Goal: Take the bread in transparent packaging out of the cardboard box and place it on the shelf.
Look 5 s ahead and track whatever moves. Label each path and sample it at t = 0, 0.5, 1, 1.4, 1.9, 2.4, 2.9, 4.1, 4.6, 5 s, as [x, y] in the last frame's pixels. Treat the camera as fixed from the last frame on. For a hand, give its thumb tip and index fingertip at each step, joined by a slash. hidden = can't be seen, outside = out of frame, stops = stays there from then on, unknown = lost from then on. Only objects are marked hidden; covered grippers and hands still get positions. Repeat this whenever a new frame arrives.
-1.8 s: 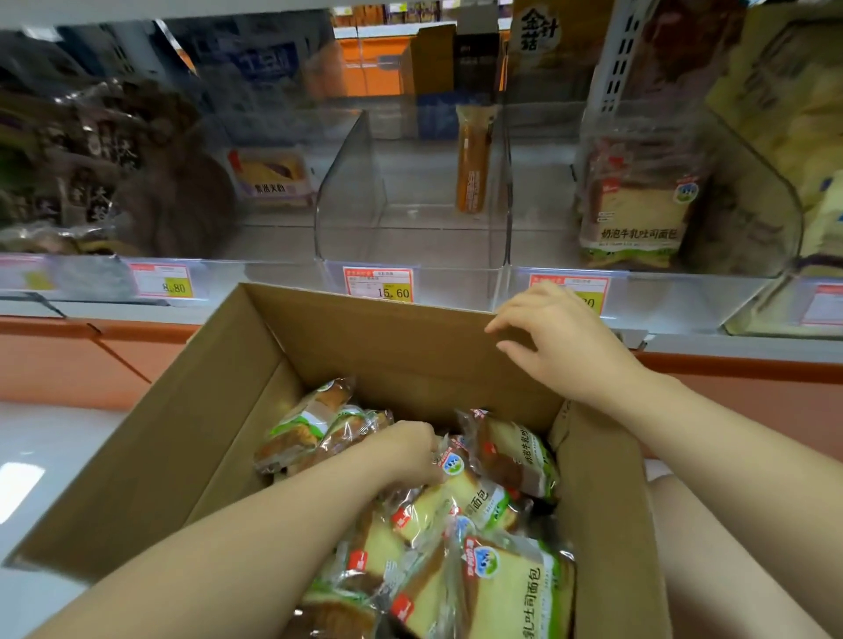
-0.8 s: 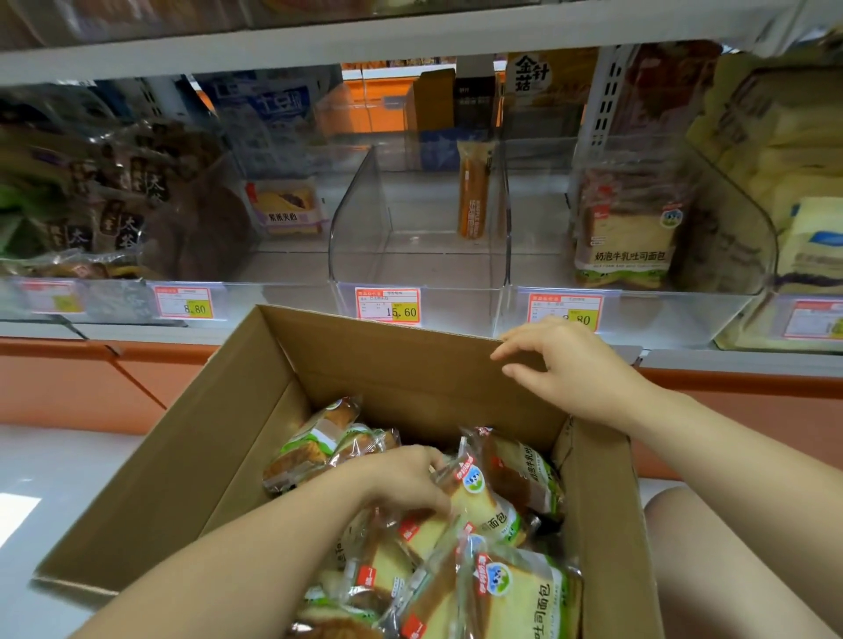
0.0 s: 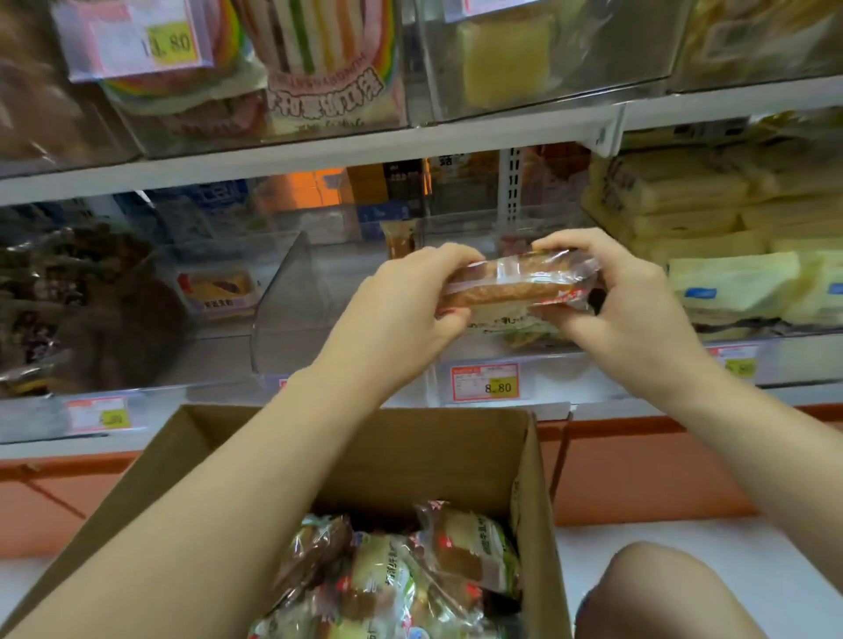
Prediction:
toast bread in clear wrapper: [520, 290] [555, 314] [563, 317] [559, 296] stops
toast bread in clear wrapper: [468, 547] [468, 547] [468, 547] [468, 547] [461, 569] [415, 530] [442, 357] [566, 317] stops
toast bread in clear wrapper: [229, 556] [229, 556] [229, 556] [229, 556] [229, 556] [229, 556] [229, 556] hidden [202, 563] [173, 570]
left hand: [467, 302]/[485, 249] [534, 308]/[531, 289] [532, 301]/[517, 252] [387, 401]/[408, 378] [314, 479]/[332, 463] [361, 480]/[372, 459] [416, 361]/[425, 304] [365, 408]/[384, 395] [179, 470]/[194, 454] [170, 453]/[187, 435]
right hand: [531, 306]/[530, 239] [611, 381]/[603, 340] [608, 372]/[599, 334] [435, 431]/[420, 407] [436, 544]/[433, 540] [372, 461]/[374, 461] [444, 365]/[436, 292] [430, 413]/[414, 401] [301, 527]/[281, 516] [259, 531]/[250, 542]

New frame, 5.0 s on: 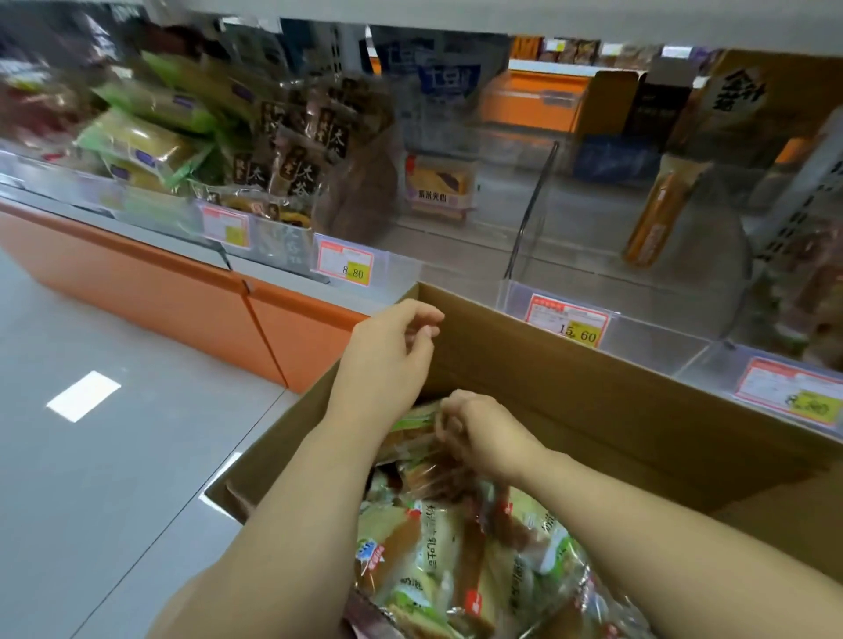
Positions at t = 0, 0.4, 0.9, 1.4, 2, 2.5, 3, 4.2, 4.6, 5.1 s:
toast bread in clear wrapper: [415, 435] [513, 390] [779, 318] outside outside outside outside outside outside outside
toast bread in clear wrapper: [432, 474] [432, 474] [432, 474] [432, 474] [432, 474] [432, 474] [432, 474] [432, 474] [432, 474] [435, 454]
left hand: [426, 327]/[445, 316] [457, 331]/[464, 312] [649, 308]/[557, 214] outside outside outside outside outside [582, 361]/[604, 349] [433, 371]/[448, 362]
right hand: [448, 429]/[440, 435] [579, 371]/[584, 381] outside outside outside outside outside outside [695, 388]/[669, 374] [480, 459]/[470, 433]

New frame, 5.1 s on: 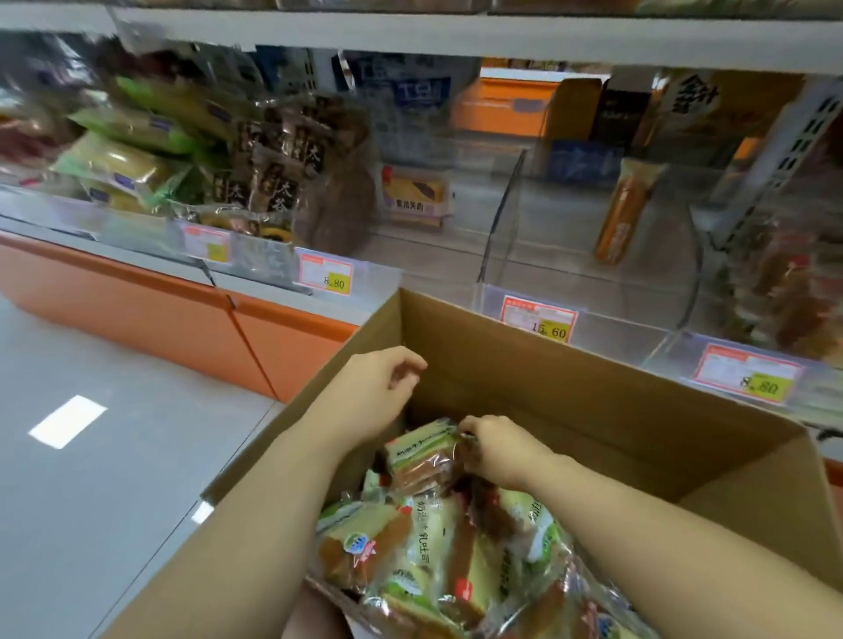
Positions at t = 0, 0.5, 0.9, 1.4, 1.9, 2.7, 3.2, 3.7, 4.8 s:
toast bread in clear wrapper: [424, 455] [450, 382] [422, 354] [407, 346] [480, 327] [664, 248] [711, 192] [837, 130] [752, 174]
toast bread in clear wrapper: hidden [440, 460] [444, 459] [429, 462] [604, 389] [771, 278] [746, 267] [824, 189] [734, 216]
left hand: [414, 373]/[429, 363] [418, 340]/[426, 359] [391, 337]/[397, 300] [384, 333]/[388, 295] [447, 281]/[451, 242] [612, 281]/[628, 221] [650, 227]/[662, 178] [749, 207]/[786, 103] [704, 216]/[684, 202]
right hand: [466, 455]/[455, 431] [505, 375]/[503, 378] [482, 451]/[480, 441] [474, 447]/[469, 454] [668, 378]/[693, 389] [754, 308]/[785, 183] [743, 301]/[741, 211] [809, 231]/outside [753, 208]/[756, 169]

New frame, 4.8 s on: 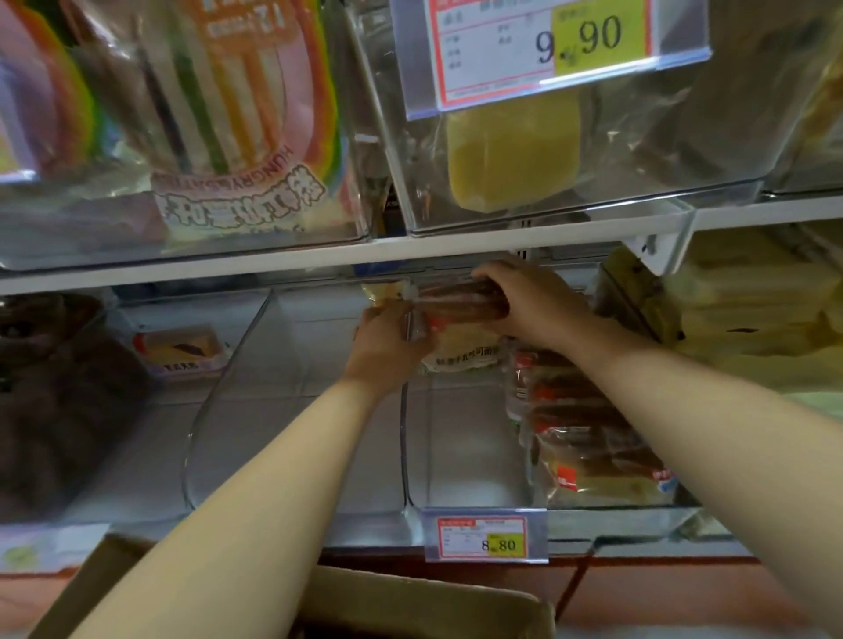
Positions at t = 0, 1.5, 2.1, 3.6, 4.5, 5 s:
toast bread in clear wrapper: [461, 332] [454, 353] [460, 344] stops
left hand: [438, 337]/[426, 318] [419, 346]/[413, 330] outside/[175, 617] outside outside [159, 584]/[135, 568]
right hand: [474, 320]/[467, 281] [447, 344]/[433, 334] outside/[227, 624] outside outside outside/[178, 635]

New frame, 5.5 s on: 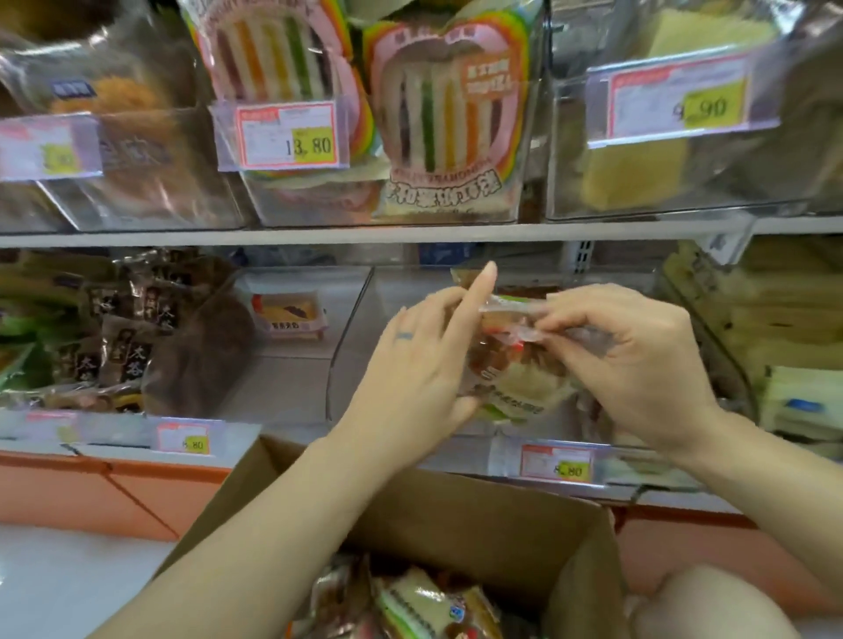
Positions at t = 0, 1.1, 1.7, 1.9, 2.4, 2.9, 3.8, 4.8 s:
toast bread in clear wrapper: [487, 345] [572, 320] [536, 334] stops
toast bread in clear wrapper: [524, 372] [573, 354] [544, 367] [544, 368] [536, 370] [534, 366] stops
toast bread in clear wrapper: hidden hidden hidden hidden hidden hidden outside [286, 587]
left hand: [485, 393]/[495, 265] [548, 356]/[542, 274] [525, 339]/[514, 304] [512, 341]/[510, 313] [515, 364]/[495, 329] [515, 367]/[493, 328] [253, 585]/[268, 553] [278, 572]/[249, 498]
right hand: [534, 332]/[537, 325] [582, 363]/[584, 290] [540, 354]/[534, 302] [528, 353]/[520, 313] [523, 374]/[513, 355] [517, 367]/[530, 320] [363, 634]/[350, 614] [307, 523]/[306, 531]

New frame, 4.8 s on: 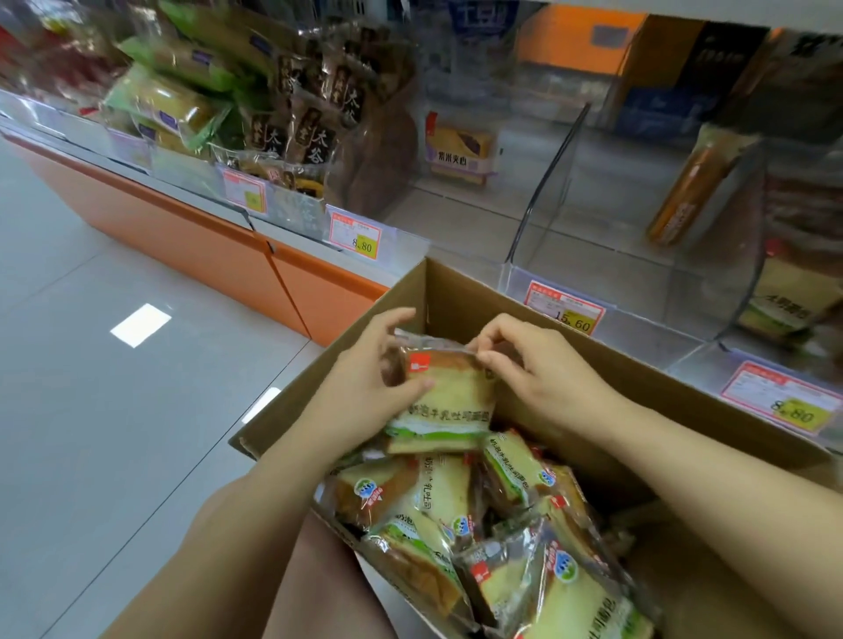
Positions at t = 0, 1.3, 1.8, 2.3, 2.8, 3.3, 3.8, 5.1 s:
toast bread in clear wrapper: [441, 399] [390, 305] [518, 365] [580, 348] [831, 149] [794, 217] [768, 246] outside
toast bread in clear wrapper: [441, 494] [487, 407] [690, 402] [765, 407] outside outside [803, 328] hidden
left hand: [442, 383]/[423, 309] [373, 302]/[352, 246] [516, 333]/[520, 280] [597, 322]/[597, 259] [807, 166]/outside [785, 202]/[799, 122] [745, 229]/[773, 156] outside
right hand: [474, 352]/[477, 358] [511, 401]/[500, 409] [679, 362]/[650, 380] [721, 330]/[694, 327] outside outside [799, 332]/[791, 303] outside

